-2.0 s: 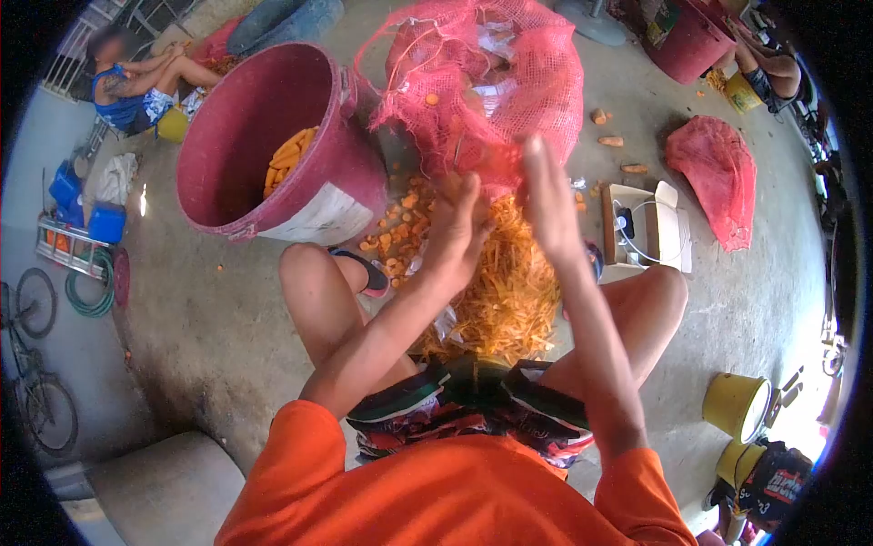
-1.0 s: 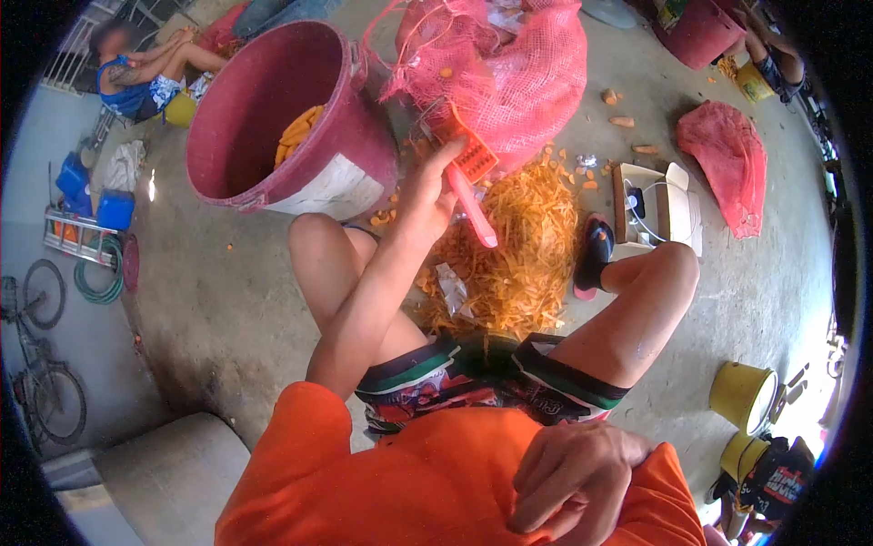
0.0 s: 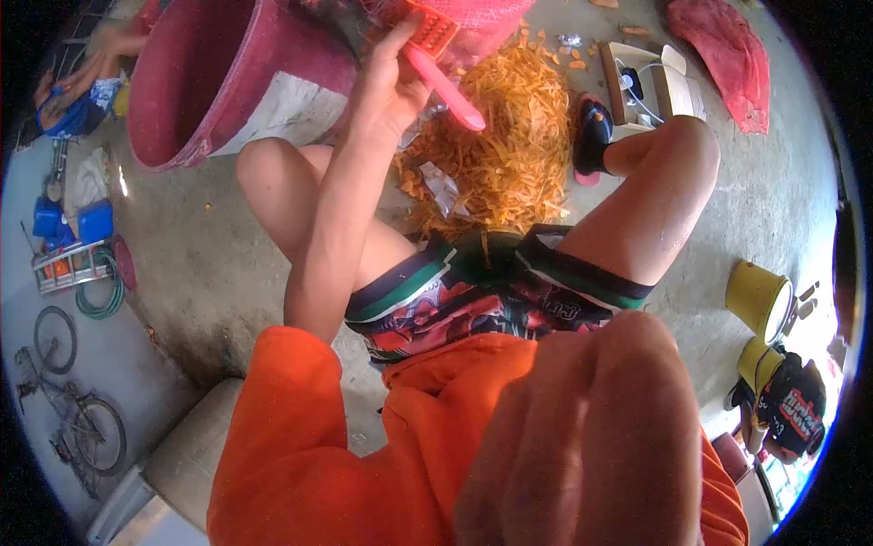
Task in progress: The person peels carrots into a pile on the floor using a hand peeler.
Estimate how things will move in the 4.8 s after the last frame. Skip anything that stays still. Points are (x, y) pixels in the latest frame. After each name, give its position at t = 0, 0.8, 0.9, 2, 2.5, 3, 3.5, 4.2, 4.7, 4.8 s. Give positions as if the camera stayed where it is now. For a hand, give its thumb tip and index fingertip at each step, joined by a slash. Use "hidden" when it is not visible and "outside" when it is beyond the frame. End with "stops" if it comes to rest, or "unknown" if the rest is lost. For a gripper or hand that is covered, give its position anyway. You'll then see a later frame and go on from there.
orange hand peeler: (431, 27) (430, 33) (439, 33) outside outside (465, 60) (465, 62) (488, 9) outside (482, 10)
small knife with pink handle: (436, 82) (434, 82) (437, 84) outside outside (489, 10) (485, 15) outside outside outside
short carrot: hidden hidden hidden (311, 19) (286, 18) (431, 0) (437, 7) (444, 29) stops
left hand: (406, 20)/(412, 20) (416, 22)/(420, 13) (423, 25)/(423, 13) (339, 1)/outside (325, 4)/outside (462, 15)/outside (461, 35)/outside (453, 64)/outside (434, 81)/outside (435, 78)/outside
right hand: (513, 526)/(488, 445) (502, 351)/(426, 223) (463, 135)/(462, 69) outside outside (487, 30)/outside (482, 25)/outside outside outside outside

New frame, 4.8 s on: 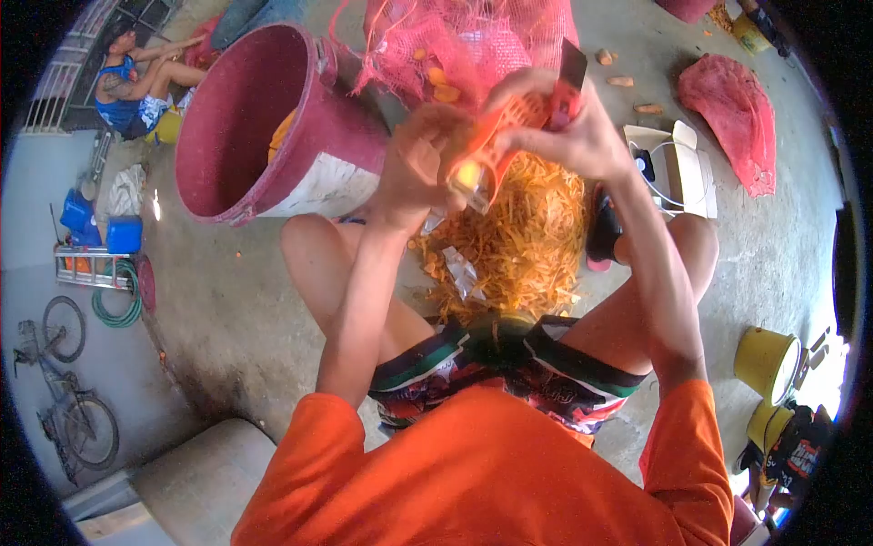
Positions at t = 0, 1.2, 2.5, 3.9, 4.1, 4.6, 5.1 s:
orange hand peeler: (499, 142) (530, 85) (507, 121) (515, 97) (525, 83) (499, 109) (511, 100)
small knife with pink handle: (567, 90) (600, 61) (575, 75) (575, 60) (591, 47) (566, 65) (579, 62)
short carrot: (465, 158) (465, 154) (471, 138) (468, 146) (462, 139) stops
left hand: (456, 216)/(459, 113) (476, 207)/(459, 106) (480, 191)/(458, 99) (464, 188)/(463, 103) (461, 179)/(462, 99) (464, 156)/(469, 93) (462, 167)/(475, 102)
right hand: (511, 118)/(505, 89) (529, 85)/(527, 58) (509, 110)/(505, 85) (517, 92)/(514, 66) (524, 76)/(523, 54) (501, 104)/(497, 78) (520, 87)/(517, 64)

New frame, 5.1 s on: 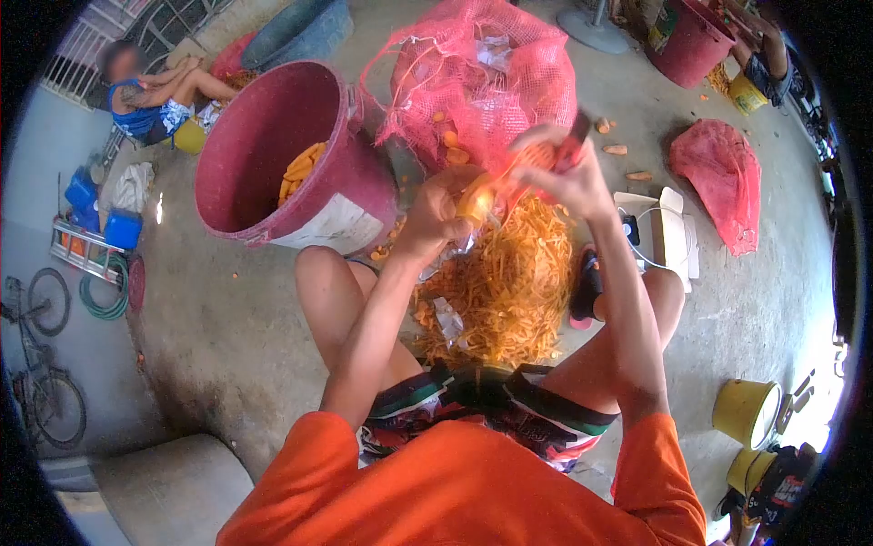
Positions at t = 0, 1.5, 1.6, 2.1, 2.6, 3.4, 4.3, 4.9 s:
orange hand peeler: (514, 172) (521, 155) (530, 148) (483, 217) (488, 220) (587, 239) (589, 230) (503, 180)
small knife with pink handle: (573, 143) (583, 133) (586, 127) (475, 198) (485, 191) (583, 205) (581, 201) (527, 143)
short carrot: (476, 201) (468, 211) (453, 212) (449, 191) (449, 198) hidden hidden hidden
long tapered carrot: hidden hidden hidden hidden hidden hidden (450, 90) (443, 139)
pink mesh sack of carrots: (482, 82) (482, 82) (482, 82) (482, 82) (482, 82) (482, 82) (493, 101) (475, 90)
left hand: (470, 226)/(484, 171) (453, 243)/(476, 176) (409, 224)/(466, 178) (429, 169)/(454, 190) (435, 178)/(453, 202) (462, 225)/(459, 199) (444, 107)/(447, 83) (433, 125)/(442, 133)
right hand: (522, 162)/(522, 142) (521, 157)/(523, 138) (529, 143)/(533, 127) (482, 203)/(475, 185) (492, 194)/(498, 191) (575, 236)/(580, 208) (594, 213)/(590, 202) (517, 152)/(517, 135)

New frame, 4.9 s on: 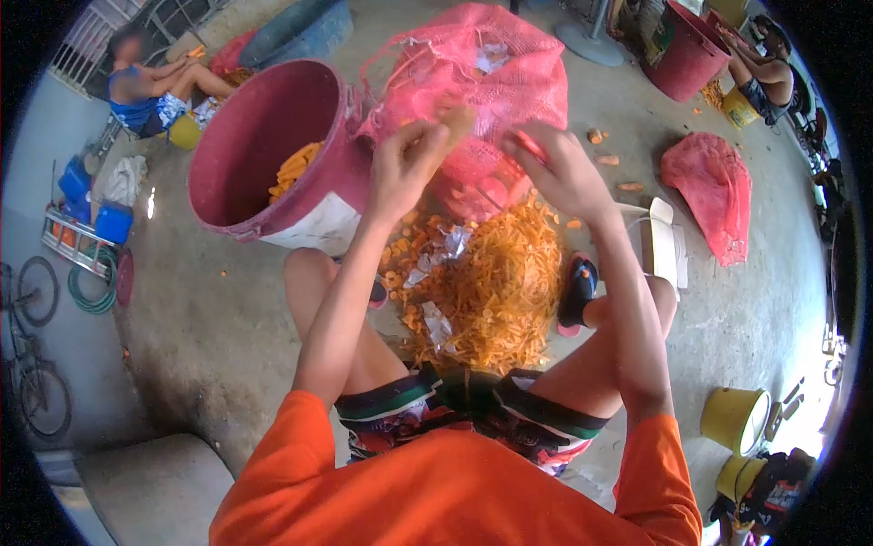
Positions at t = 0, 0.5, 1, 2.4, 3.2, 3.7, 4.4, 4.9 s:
orange hand peeler: (499, 180) (480, 178) (537, 138) (530, 133) (535, 145) (487, 203) (520, 155) (476, 204)
small knife with pink handle: (524, 145) (489, 141) (572, 113) (581, 116) (589, 122) (532, 175) (575, 134) (524, 181)
long tapered carrot: (442, 138) (446, 146) (447, 178) (467, 205) (457, 200) (456, 194) (457, 203) (452, 200)
left hand: (433, 123)/(441, 133) (469, 145)/(451, 148) (436, 136)/(469, 137) (472, 160)/(493, 162) (460, 151)/(486, 160) stops
right hand: (514, 153)/(514, 137) (496, 152)/(494, 139) (528, 145)/(534, 130) (526, 154)/(520, 133) (532, 145)/(529, 131) (494, 186)/(487, 165) (510, 162)/(507, 142) (485, 190)/(480, 170)

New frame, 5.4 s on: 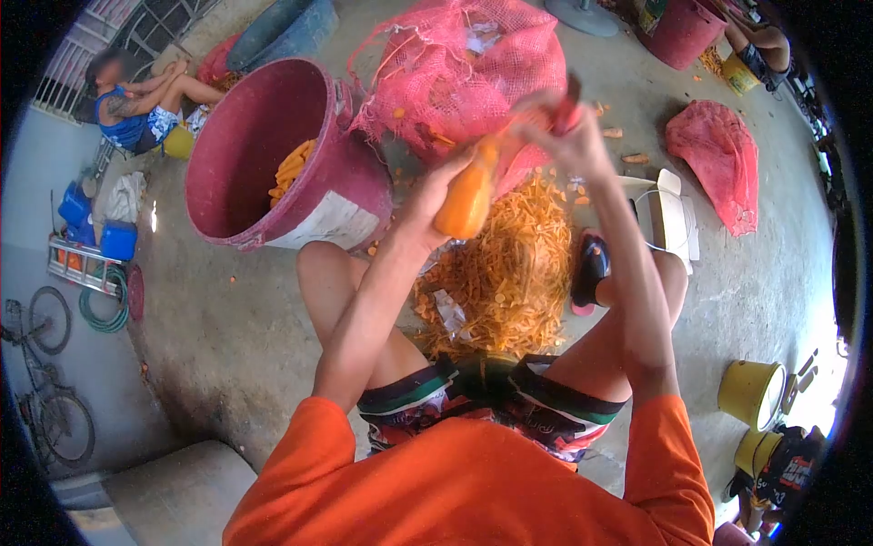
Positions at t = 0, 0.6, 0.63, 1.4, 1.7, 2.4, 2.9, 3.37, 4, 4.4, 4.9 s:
orange hand peeler: (525, 128) (525, 132) (508, 151) (494, 169) (528, 116) (474, 194) (495, 155) (516, 132) (513, 149) (529, 131) (543, 164)
small knife with pink handle: (567, 108) (580, 106) (559, 129) (540, 144) (576, 97) (527, 160) (546, 134) (561, 118) (562, 124) (585, 106) (547, 155)
long tapered carrot: (468, 192) (458, 189) (458, 187) (458, 191) (458, 193) (454, 193) (455, 200) (455, 200) (456, 193) (458, 201) (460, 167)
left hand: (462, 145)/(486, 144) (459, 152)/(482, 151) (459, 152)/(482, 152) (455, 148)/(477, 142) (455, 155)/(480, 153) (453, 150)/(477, 143) (455, 156)/(475, 153) (456, 155)/(475, 149) (457, 154)/(475, 145) (460, 160)/(481, 152) (465, 184)/(449, 150)
right hand: (518, 131)/(515, 114) (515, 136)/(513, 119) (504, 148)/(500, 131) (496, 162)/(488, 136) (522, 122)/(516, 94) (485, 183)/(473, 156) (504, 148)/(503, 129) (509, 139)/(507, 126) (510, 140)/(510, 114) (529, 123)/(530, 107) (559, 172)/(546, 143)

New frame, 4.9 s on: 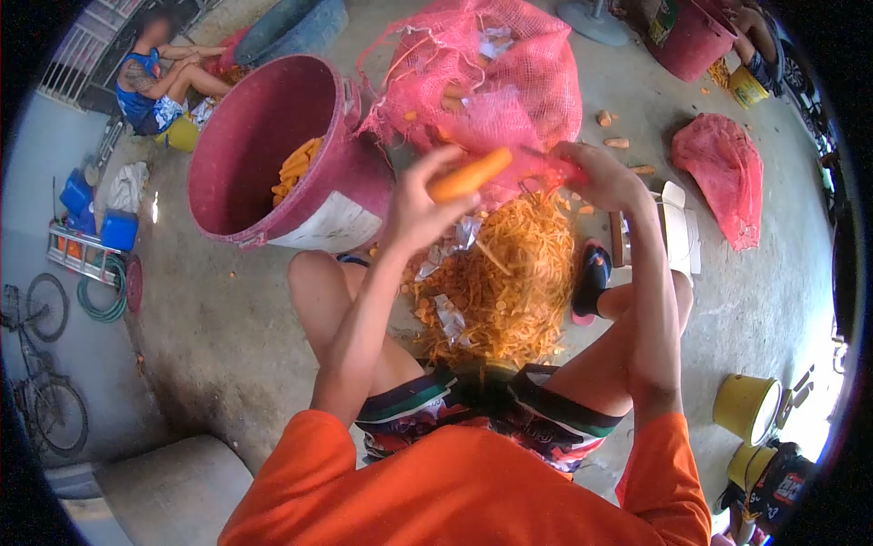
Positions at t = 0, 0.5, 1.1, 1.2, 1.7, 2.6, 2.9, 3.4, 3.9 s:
orange hand peeler: (552, 175) (481, 188) (523, 156) (504, 173) (506, 176) (524, 206) (554, 195) (600, 174) (621, 178)
small knife with pink handle: (557, 165) (487, 161) (543, 126) (520, 144) (504, 145) (512, 173) (545, 158) (596, 137) (623, 133)
long tapered carrot: (469, 175) (444, 154) (447, 189) (445, 175) (441, 183) (281, 155) hidden hidden hidden
pink mesh sack of carrots: (482, 89) (482, 89) (482, 89) (482, 89) (482, 89) (482, 89) (482, 89) (502, 96) (505, 99)
left hand: (474, 192)/(460, 156) (457, 159)/(446, 141) (451, 211)/(453, 175) (454, 195)/(447, 166) (455, 201)/(442, 167) (256, 156)/(293, 125) (376, 88)/(395, 79) (485, 231)/(486, 228) (541, 87)/(529, 82)
right hand: (568, 184)/(557, 153) (506, 172)/(495, 158) (533, 134)/(530, 132) (523, 155)/(517, 150) (507, 156)/(504, 147) (515, 173)/(528, 186) (545, 161)/(559, 176) (604, 135)/(602, 154) (633, 134)/(630, 156)

